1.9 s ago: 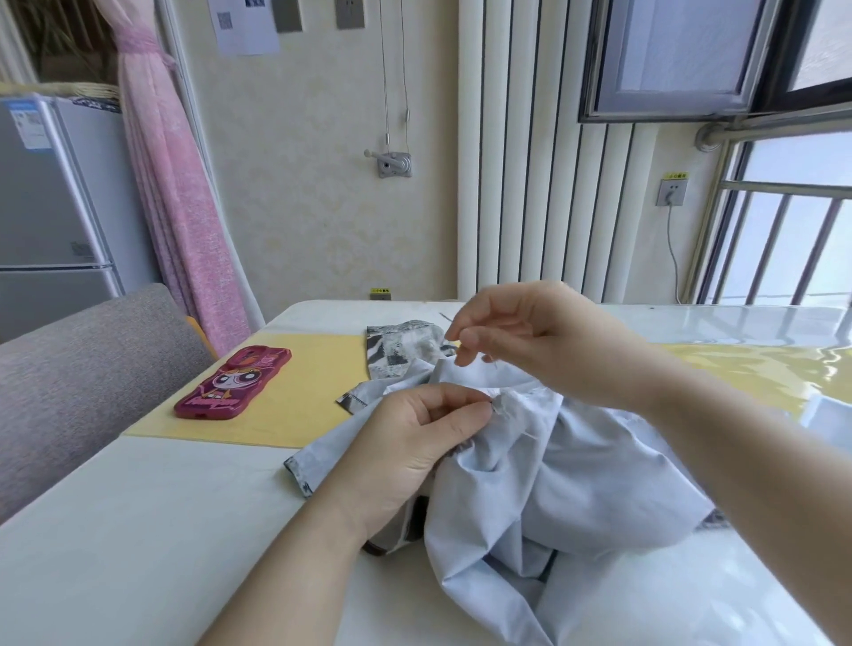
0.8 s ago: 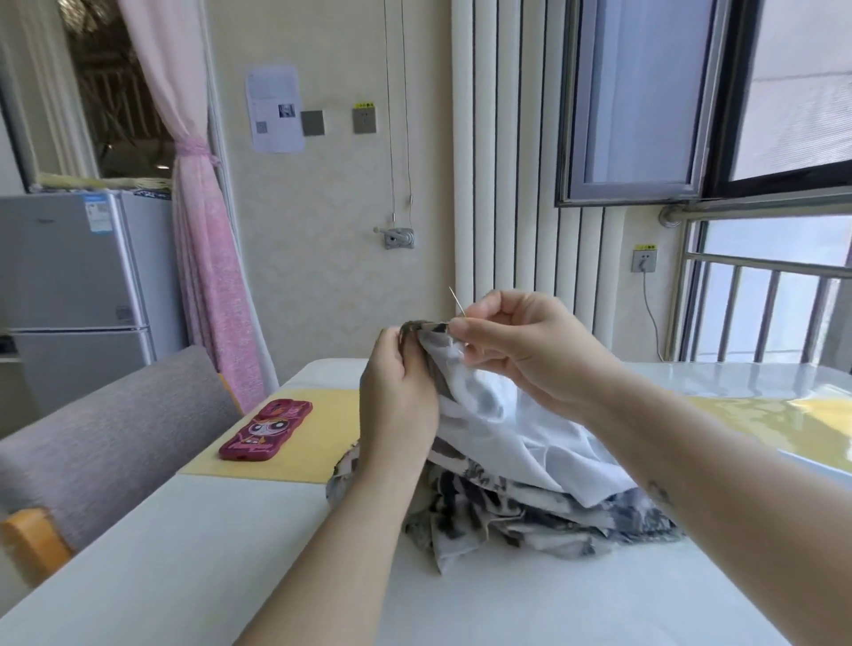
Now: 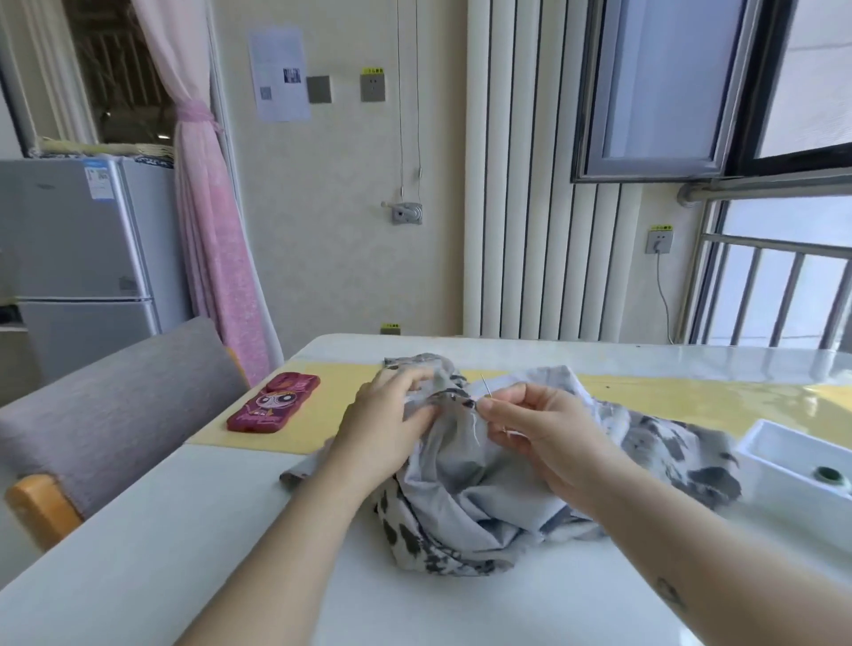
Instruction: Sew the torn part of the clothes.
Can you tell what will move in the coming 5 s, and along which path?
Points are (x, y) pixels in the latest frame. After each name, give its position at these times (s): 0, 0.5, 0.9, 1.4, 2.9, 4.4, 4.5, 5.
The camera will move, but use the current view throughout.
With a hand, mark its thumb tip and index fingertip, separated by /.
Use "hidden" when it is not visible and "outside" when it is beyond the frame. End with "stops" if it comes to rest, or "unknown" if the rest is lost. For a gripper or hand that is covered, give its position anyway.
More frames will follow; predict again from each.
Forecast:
grey patterned garment: (493, 466) (499, 475) (503, 489) (509, 494) (501, 494) stops
sewing needle with thread: (486, 389) (478, 403) (471, 416) (463, 432) (491, 407) (441, 433) stops
left hand: (438, 400)/(442, 378) (472, 442)/(463, 445) (465, 451)/(470, 460) (453, 455)/(449, 455) (431, 447)/(438, 451) (420, 429)/(421, 439) (424, 427)/(430, 443) (419, 425)/(428, 437)
right hand: (472, 407)/(493, 410) (461, 436)/(479, 443) (465, 446)/(484, 452) (456, 449)/(473, 455) (480, 419)/(484, 430) (456, 421)/(442, 422) (450, 424)/(435, 423) (448, 419)/(440, 425)

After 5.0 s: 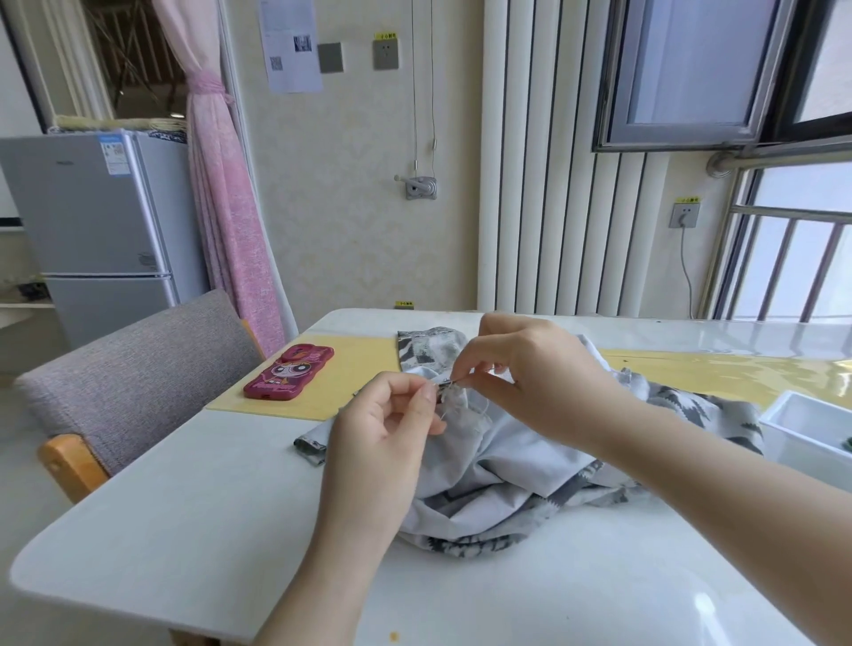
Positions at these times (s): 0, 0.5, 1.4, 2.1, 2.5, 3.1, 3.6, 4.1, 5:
sewing needle with thread: (449, 384) (436, 368) (453, 374) (481, 303) (486, 246) (518, 209) (521, 192) (504, 188) (510, 195)
left hand: (429, 380)/(439, 392) (436, 388)/(439, 397) (440, 382)/(454, 396) (436, 356)/(453, 372) (427, 315)/(458, 347) (420, 342)/(426, 391) (446, 389)/(463, 376) (487, 387)/(467, 354) (498, 370)/(476, 332)
right hand: (459, 375)/(451, 382) (451, 379)/(455, 381) (451, 384)/(435, 370) (472, 337)/(449, 349) (464, 271)/(451, 283) (494, 227)/(479, 237) (497, 210)/(482, 224) (481, 208)/(468, 222) (489, 215)/(475, 230)

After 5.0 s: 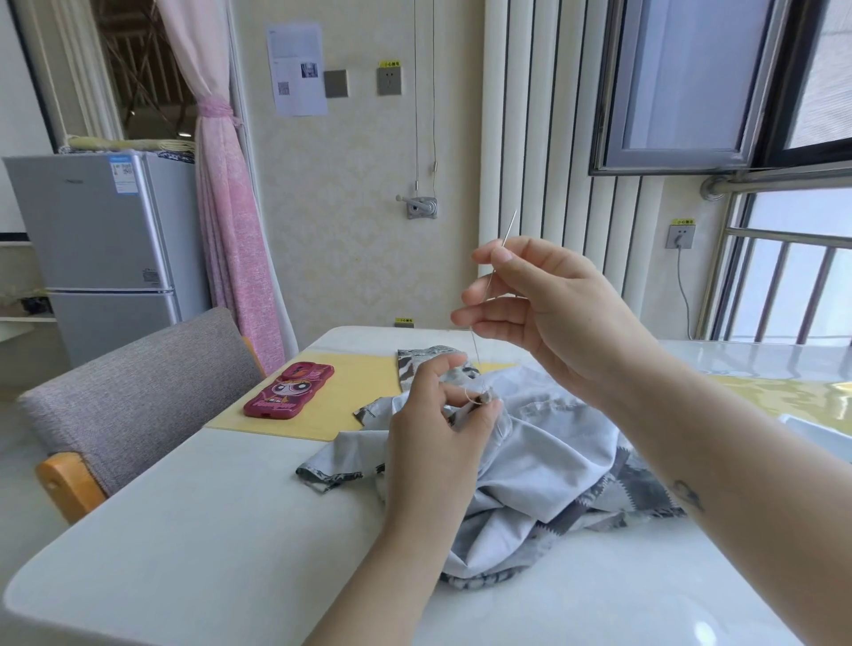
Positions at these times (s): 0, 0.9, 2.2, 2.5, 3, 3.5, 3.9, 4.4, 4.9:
sewing needle with thread: (509, 228) (521, 200) (520, 188) (571, 212) (481, 353) (501, 327) (487, 337) (515, 311) (485, 319)
left hand: (498, 394)/(476, 357) (503, 411)/(488, 370) (488, 415)/(489, 407) (488, 425)/(477, 416) (502, 421)/(502, 420) (504, 416)/(495, 424) (489, 421)/(490, 435) (514, 421)/(515, 419) (528, 418)/(530, 448)
right hand: (489, 246)/(475, 260) (498, 222)/(483, 234) (494, 209)/(479, 217) (547, 225)/(529, 222) (502, 358)/(490, 370) (497, 342)/(486, 353) (479, 356)/(471, 360) (509, 326)/(495, 337) (478, 337)/(468, 347)

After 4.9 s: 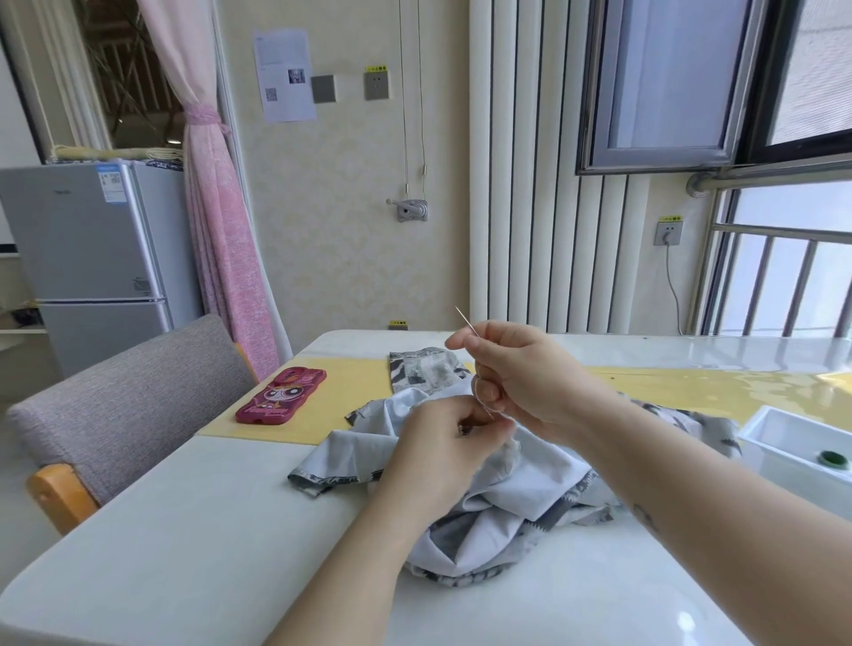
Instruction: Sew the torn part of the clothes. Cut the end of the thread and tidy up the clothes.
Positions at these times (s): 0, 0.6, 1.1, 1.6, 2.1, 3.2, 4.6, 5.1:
grey patterned garment: (503, 472) (503, 467) (502, 466) (568, 470) (590, 470) (571, 463) stops
sewing needle with thread: (467, 321) (528, 337) hidden hidden hidden hidden hidden hidden
green thread snips: hidden hidden hidden hidden hidden (846, 483) (692, 442) (683, 455)
white plastic box: (801, 459) (801, 459) (801, 459) (801, 459) (801, 459) (845, 510) outside outside
left hand: (512, 416)/(512, 446) (440, 387)/(449, 391) (466, 389)/(471, 392) (660, 417)/(666, 429) (662, 419)/(682, 430) (644, 414)/(651, 425) (657, 445)/(659, 449) (662, 450)/(665, 456)
right hand: (461, 338)/(451, 348) (519, 341)/(502, 368) (555, 364)/(550, 360) (829, 433)/(817, 447) outside outside (671, 449)/(707, 453) (673, 456)/(708, 480)

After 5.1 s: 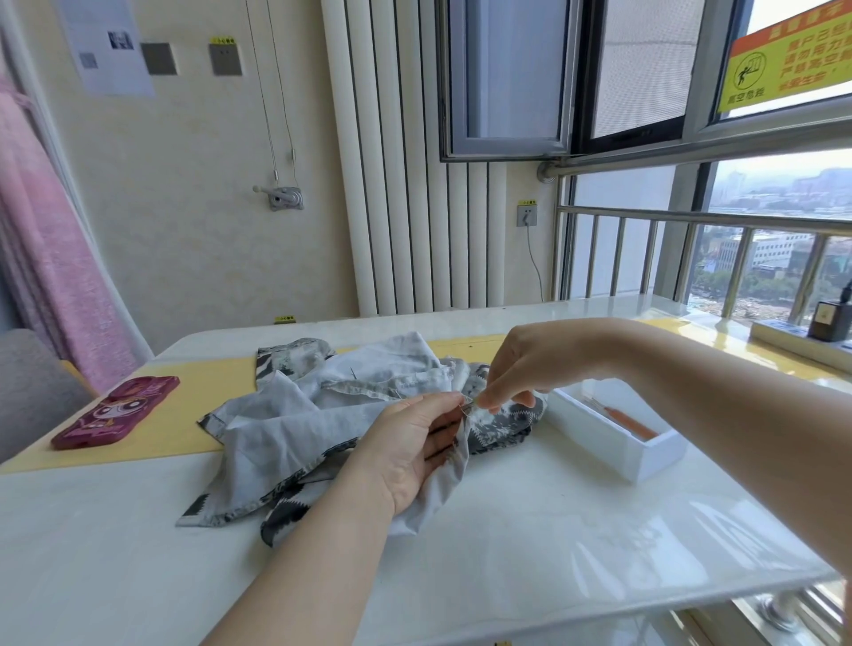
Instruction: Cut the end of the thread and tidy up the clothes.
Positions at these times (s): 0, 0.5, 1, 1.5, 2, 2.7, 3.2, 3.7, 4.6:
grey patterned garment: (353, 420) (352, 420) (349, 421) (367, 436) stops
white thread spool with green core: hidden hidden hidden hidden hidden (504, 334) (500, 320) (485, 331) (411, 314)
green thread snips: (479, 400) (477, 398) (493, 382) (608, 395) (628, 426) stops
left hand: (468, 399)/(468, 403) (468, 397)/(468, 401) (461, 391)/(461, 396) (496, 345)/(501, 346) (511, 284)/(520, 287) (478, 234)/(483, 236) (364, 257)/(366, 257) (378, 300)/(377, 294) (423, 315)/(420, 316)
right hand: (468, 401)/(495, 416) (467, 398)/(493, 416) (484, 383)/(505, 405) (631, 399)/(622, 400) (578, 391)/(565, 384) (466, 356)/(460, 320) (436, 321)/(467, 330) (445, 295)/(443, 317) (444, 307)/(415, 331)

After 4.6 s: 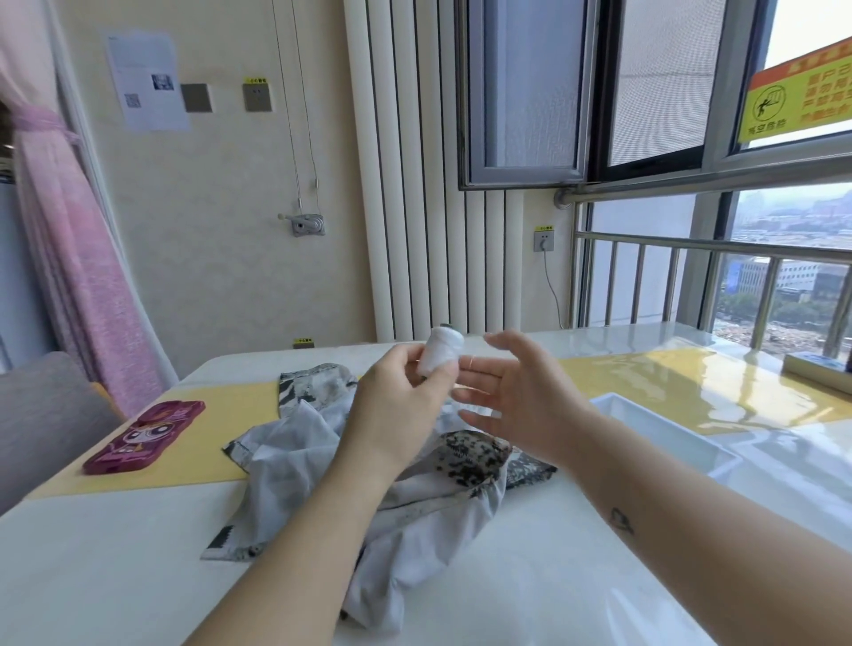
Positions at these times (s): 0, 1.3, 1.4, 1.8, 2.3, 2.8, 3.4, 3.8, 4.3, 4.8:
sewing needle with thread: hidden (475, 365) (475, 366) (479, 367) (477, 369) (467, 363) (455, 346) (447, 356) (463, 358) (482, 360)
white thread spool with green core: (441, 350) (445, 405) (446, 405) (448, 404) (447, 405) (441, 402) (440, 396) (416, 378) (459, 429) (440, 382)
left hand: (453, 352)/(449, 353) (448, 409)/(450, 417) (449, 410)/(450, 418) (452, 409)/(453, 414) (452, 410)/(454, 422) (457, 409)/(454, 420) (430, 402)/(463, 410) (423, 376)/(412, 374) (456, 438)/(467, 402) (442, 388)/(435, 373)
right hand: (473, 343)/(443, 366) (503, 314)/(496, 306) (504, 315)/(497, 307) (502, 318)/(495, 312) (490, 328)/(481, 320) (478, 329)/(466, 333) (486, 353)/(475, 342) (430, 416)/(415, 420) (452, 380)/(440, 389) (461, 408)/(452, 414)

